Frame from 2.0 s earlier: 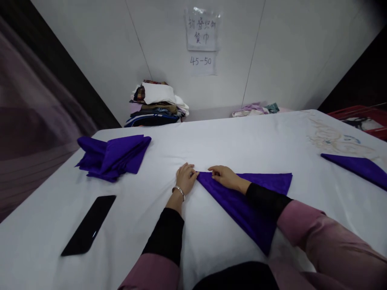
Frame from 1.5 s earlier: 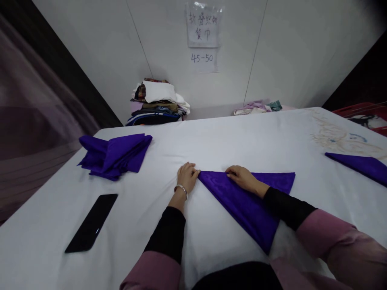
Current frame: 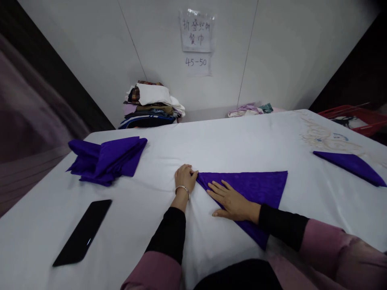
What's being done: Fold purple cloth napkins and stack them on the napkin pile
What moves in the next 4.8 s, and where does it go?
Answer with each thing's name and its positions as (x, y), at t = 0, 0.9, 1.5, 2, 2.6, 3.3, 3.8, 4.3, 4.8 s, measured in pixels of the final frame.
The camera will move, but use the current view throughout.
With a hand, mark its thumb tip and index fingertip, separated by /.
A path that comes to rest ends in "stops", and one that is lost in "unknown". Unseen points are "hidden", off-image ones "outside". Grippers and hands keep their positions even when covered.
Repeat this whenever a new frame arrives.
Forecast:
left hand: (196, 171)/(194, 175) (221, 196)/(218, 181) (213, 188)/(205, 174) (202, 175)/(194, 166) (221, 189)/(214, 174) (222, 191)/(214, 174) stops
right hand: (214, 217)/(206, 192) (213, 217)/(205, 195) (214, 218)/(206, 192) (214, 213)/(207, 190) (230, 210)/(222, 187) (290, 173)/(283, 168) (289, 176)/(282, 171) (289, 173)/(285, 172) (260, 193)/(253, 176)

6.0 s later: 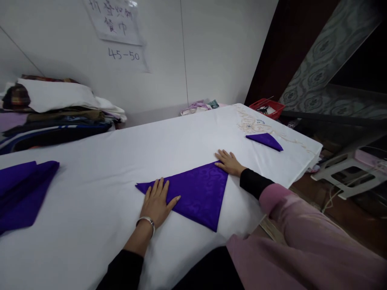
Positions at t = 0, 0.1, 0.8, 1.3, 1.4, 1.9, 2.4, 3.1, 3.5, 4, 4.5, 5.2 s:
left hand: (178, 197)/(168, 181) (179, 197)/(168, 181) (178, 197)/(168, 181) (180, 198)/(169, 182) (180, 198)/(169, 182) (177, 200)/(169, 184) (168, 196)/(157, 183) (156, 192)/(143, 183) (141, 192)/(133, 185) (190, 206)/(178, 187) (156, 190)/(142, 184) (173, 194)/(165, 182)
right hand: (215, 164)/(215, 154) (218, 159)/(219, 151) (207, 187)/(204, 171) (219, 158)/(221, 150) (208, 171)/(208, 158) (183, 227)/(173, 202) unknown

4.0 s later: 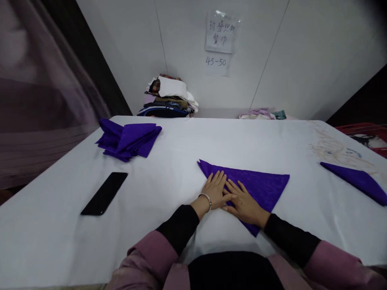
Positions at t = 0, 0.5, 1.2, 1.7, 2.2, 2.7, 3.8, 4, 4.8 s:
left hand: (235, 196)/(228, 176) (211, 170)/(201, 160) (222, 179)/(217, 167) (222, 179)/(217, 166) (223, 179)/(217, 166) (224, 179)/(218, 166) (224, 180)/(217, 167) (223, 180)/(217, 167) (204, 167)/(198, 158)
right hand: (224, 209)/(220, 187) (224, 209)/(220, 188) (223, 208)/(220, 185) (263, 178)/(265, 168) (272, 173)/(274, 166) (248, 205)/(248, 186) (228, 229)/(228, 199) (223, 226)/(221, 199) (223, 227)/(222, 199)

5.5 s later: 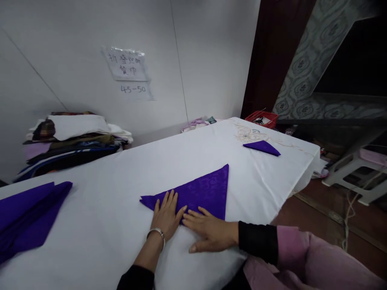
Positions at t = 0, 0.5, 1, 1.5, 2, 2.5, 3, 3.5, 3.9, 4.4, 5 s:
right hand: (191, 256)/(181, 219) (218, 174)/(219, 165) (215, 179)/(216, 167) unknown

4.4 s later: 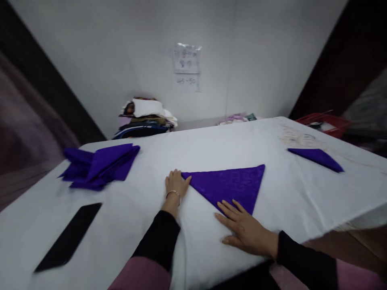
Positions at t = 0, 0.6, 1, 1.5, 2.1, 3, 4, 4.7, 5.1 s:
purple cloth napkin: (231, 188) (229, 186) (229, 187) (228, 187) (230, 191) (230, 183) (230, 180) (230, 180) (227, 179)
left hand: (189, 176)/(182, 172) (184, 172)/(181, 173) (186, 175)/(183, 168) (186, 173)/(180, 166) (186, 175)/(179, 166) (183, 173)/(179, 166) (185, 176)/(180, 166) (183, 170)/(180, 165) (182, 172)/(179, 165)
right hand: (225, 244)/(215, 215) (224, 244)/(213, 213) (228, 246)/(217, 214) (238, 237)/(227, 206) (255, 169)/(260, 160) (193, 181)/(194, 177) (190, 178)/(190, 180) (186, 177)/(186, 178) (197, 188)/(192, 182)

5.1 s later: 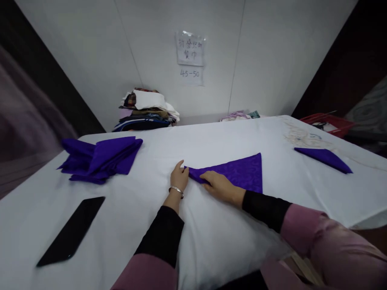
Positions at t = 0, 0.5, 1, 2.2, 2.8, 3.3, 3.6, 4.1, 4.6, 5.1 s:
left hand: (188, 168)/(184, 160) (187, 170)/(184, 162) (186, 170)/(185, 162) (221, 189)/(218, 175) stops
right hand: (204, 185)/(199, 178) (255, 225)/(247, 207) (262, 214)/(252, 204) (253, 163)/(253, 157) (250, 161)/(252, 153) (247, 169)/(247, 157) (241, 188)/(239, 171) (239, 207)/(234, 182) (240, 222)/(232, 197) (240, 221)/(231, 201)

